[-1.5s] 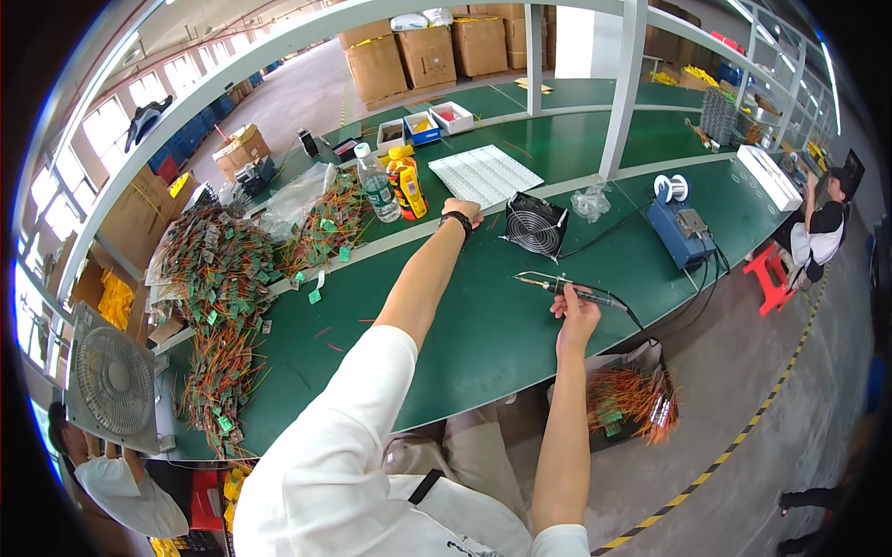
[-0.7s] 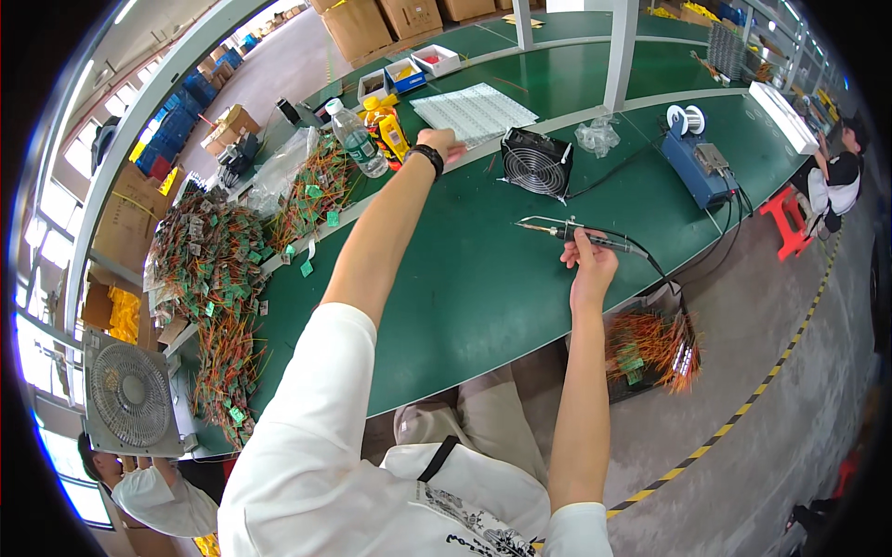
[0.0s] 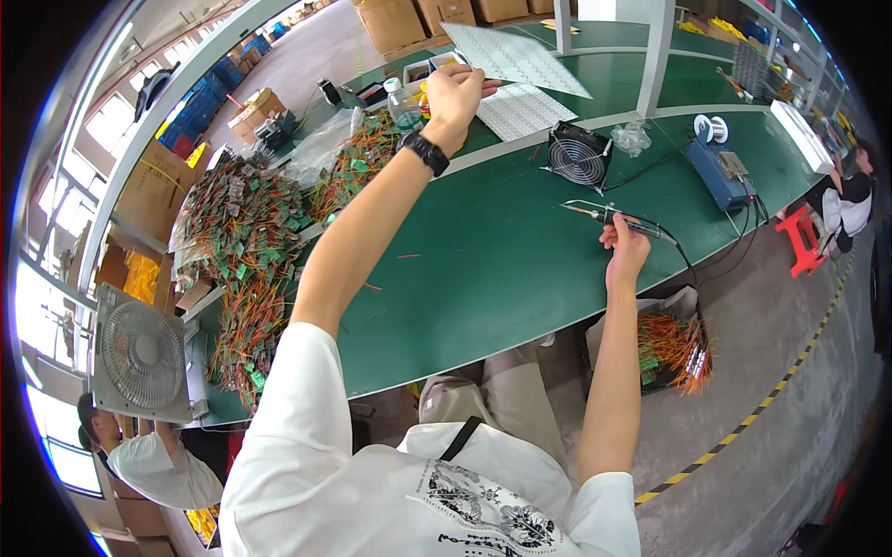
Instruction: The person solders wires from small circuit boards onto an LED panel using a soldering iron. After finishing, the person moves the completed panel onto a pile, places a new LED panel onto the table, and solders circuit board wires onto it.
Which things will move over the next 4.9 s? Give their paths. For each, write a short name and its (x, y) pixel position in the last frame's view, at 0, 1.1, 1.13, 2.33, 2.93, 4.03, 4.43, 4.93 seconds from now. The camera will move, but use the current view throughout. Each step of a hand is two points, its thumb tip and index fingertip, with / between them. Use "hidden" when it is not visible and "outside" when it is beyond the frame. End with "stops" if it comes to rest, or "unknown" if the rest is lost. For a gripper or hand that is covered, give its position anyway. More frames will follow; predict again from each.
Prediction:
soldering iron: (616, 219) (582, 195) (576, 194) (554, 205) stops
white LED panel: (516, 60) (501, 293) stops
red wire scraps: hidden (370, 288) (370, 288) (373, 287) (376, 277) (358, 267) hidden hidden
left hand: (481, 72)/(482, 72) (456, 354)/(439, 332) (458, 353)/(443, 332) (365, 288)/(361, 284) (372, 282)/(368, 277) (353, 272)/(347, 271) (302, 183)/(293, 171) (333, 324)/(331, 316)
right hand: (619, 216)/(615, 216) (598, 196)/(594, 198) (586, 192)/(584, 194) (554, 200)/(552, 203) stops

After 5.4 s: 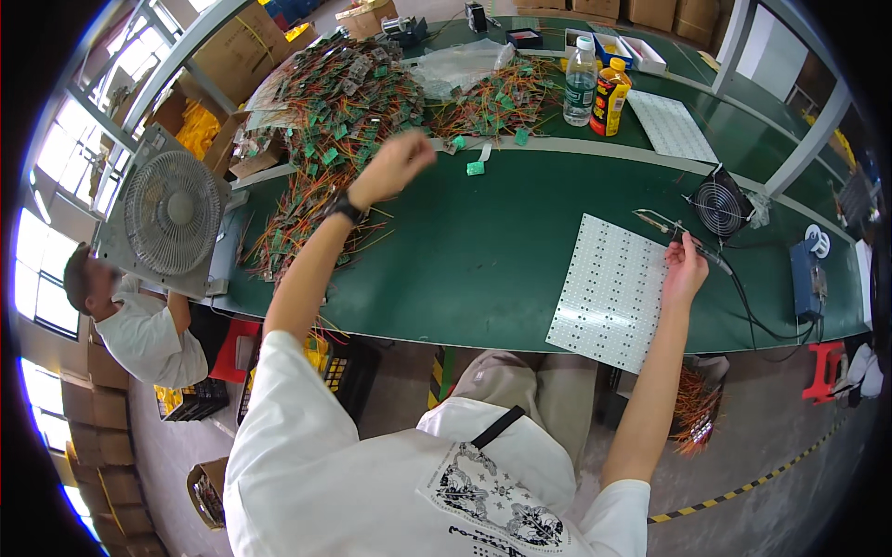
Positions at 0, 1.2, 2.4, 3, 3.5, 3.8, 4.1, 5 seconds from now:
soldering iron: (686, 238) (680, 221) stops
bunch of small wired circuit boards: hidden hidden (326, 208) (446, 220) (445, 209) stops
small green circuit board with wires: hidden hidden hidden hidden (466, 229) (468, 236) (468, 252) (519, 302)
left hand: (430, 158)/(425, 152) (427, 276)/(418, 237) (337, 223)/(333, 212) (465, 239)/(452, 208) (468, 234)/(455, 239) (478, 238)/(466, 233) (467, 256)/(455, 243) (539, 284)/(533, 284)
right hand: (689, 234)/(685, 233) (683, 217)/(681, 221) (681, 218)/(679, 222) stops

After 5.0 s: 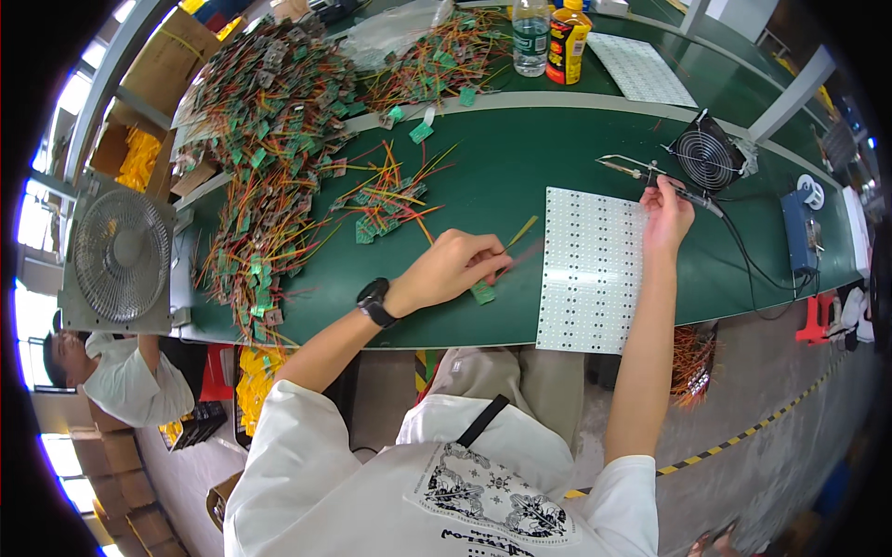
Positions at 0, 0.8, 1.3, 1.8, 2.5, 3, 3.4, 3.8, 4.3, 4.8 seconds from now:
soldering iron: (662, 181) (673, 198) (668, 183) (673, 196) (650, 207) (650, 210) (646, 208) (646, 210) (652, 208) (654, 208)
left hand: (502, 267)/(495, 266) (558, 194)/(562, 184) (563, 211)/(561, 208) (555, 219)/(562, 210) (552, 202)/(551, 201) (550, 199)/(553, 197) (549, 199)/(552, 197) (549, 200)/(550, 198) (553, 201)/(553, 195) (556, 211)/(552, 204)
right hand: (662, 178)/(660, 176) (675, 194)/(676, 194) (673, 184)/(671, 181) (678, 197)/(675, 193) (651, 207)/(651, 199) (650, 209)/(649, 201) (649, 208)/(647, 201) (648, 208)/(646, 201) (653, 206)/(651, 199) (655, 207)/(653, 199)

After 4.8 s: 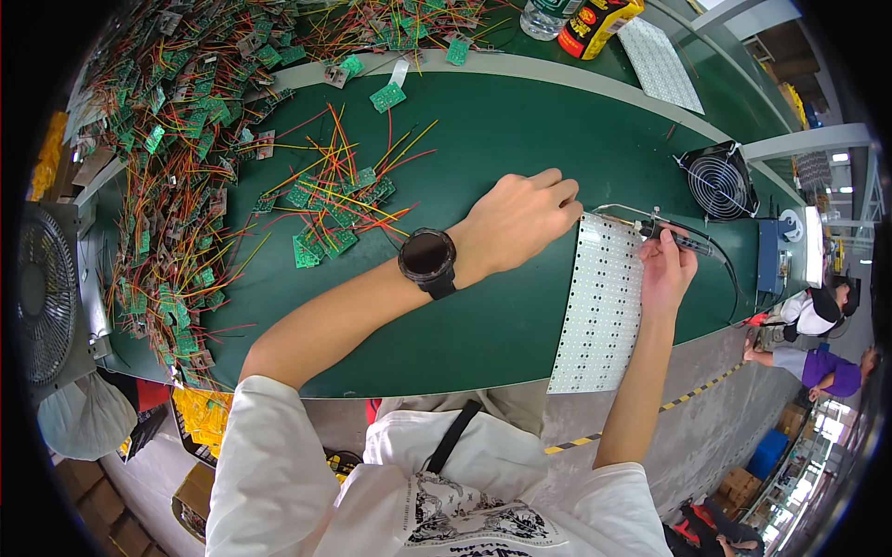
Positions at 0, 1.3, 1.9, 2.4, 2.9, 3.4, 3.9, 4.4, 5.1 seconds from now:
small green circuit board with wires: hidden hidden hidden hidden hidden hidden hidden (327, 213) (336, 310)
left hand: (562, 226)/(558, 217) (563, 222)/(558, 217) (561, 220)/(556, 215) (560, 220)/(556, 215) (563, 221)/(555, 215) (567, 222)/(567, 214) (358, 224)/(345, 234) (341, 201)/(327, 195) (337, 317)/(334, 306)
right hand: (666, 233)/(664, 222) (663, 233)/(660, 223) (661, 236)/(659, 225) (659, 235)/(656, 224) (661, 236)/(658, 225) (668, 230)/(664, 220) (661, 228)/(655, 221) (661, 224)/(658, 219) (650, 214)/(643, 213)

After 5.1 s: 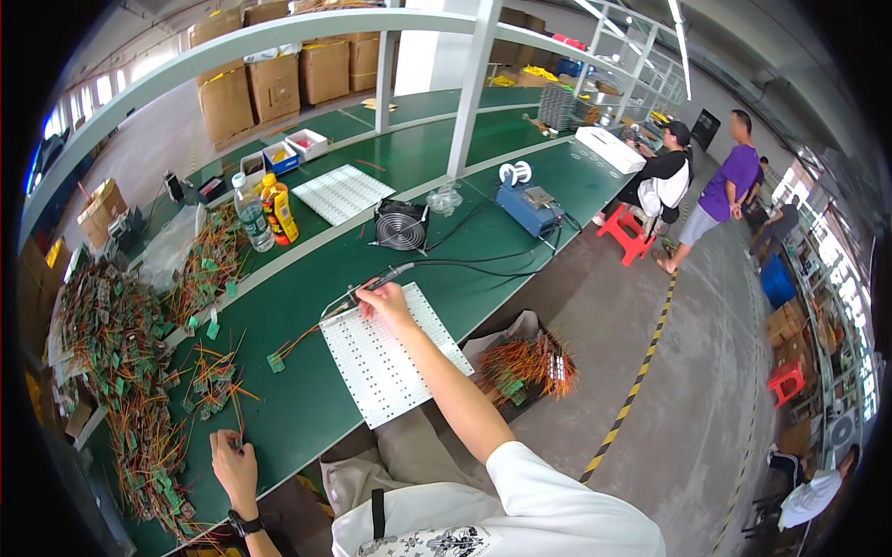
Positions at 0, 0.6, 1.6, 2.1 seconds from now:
small green circuit board with wires: (236, 443) (242, 457) (289, 366) (304, 339)
left hand: (239, 448)/(233, 440) (231, 446)/(232, 446) (288, 358)/(291, 353) (313, 329)/(316, 331)
right hand: (359, 291)/(360, 294) (353, 290)/(352, 295) (368, 290)/(371, 288) (377, 283)/(374, 283)

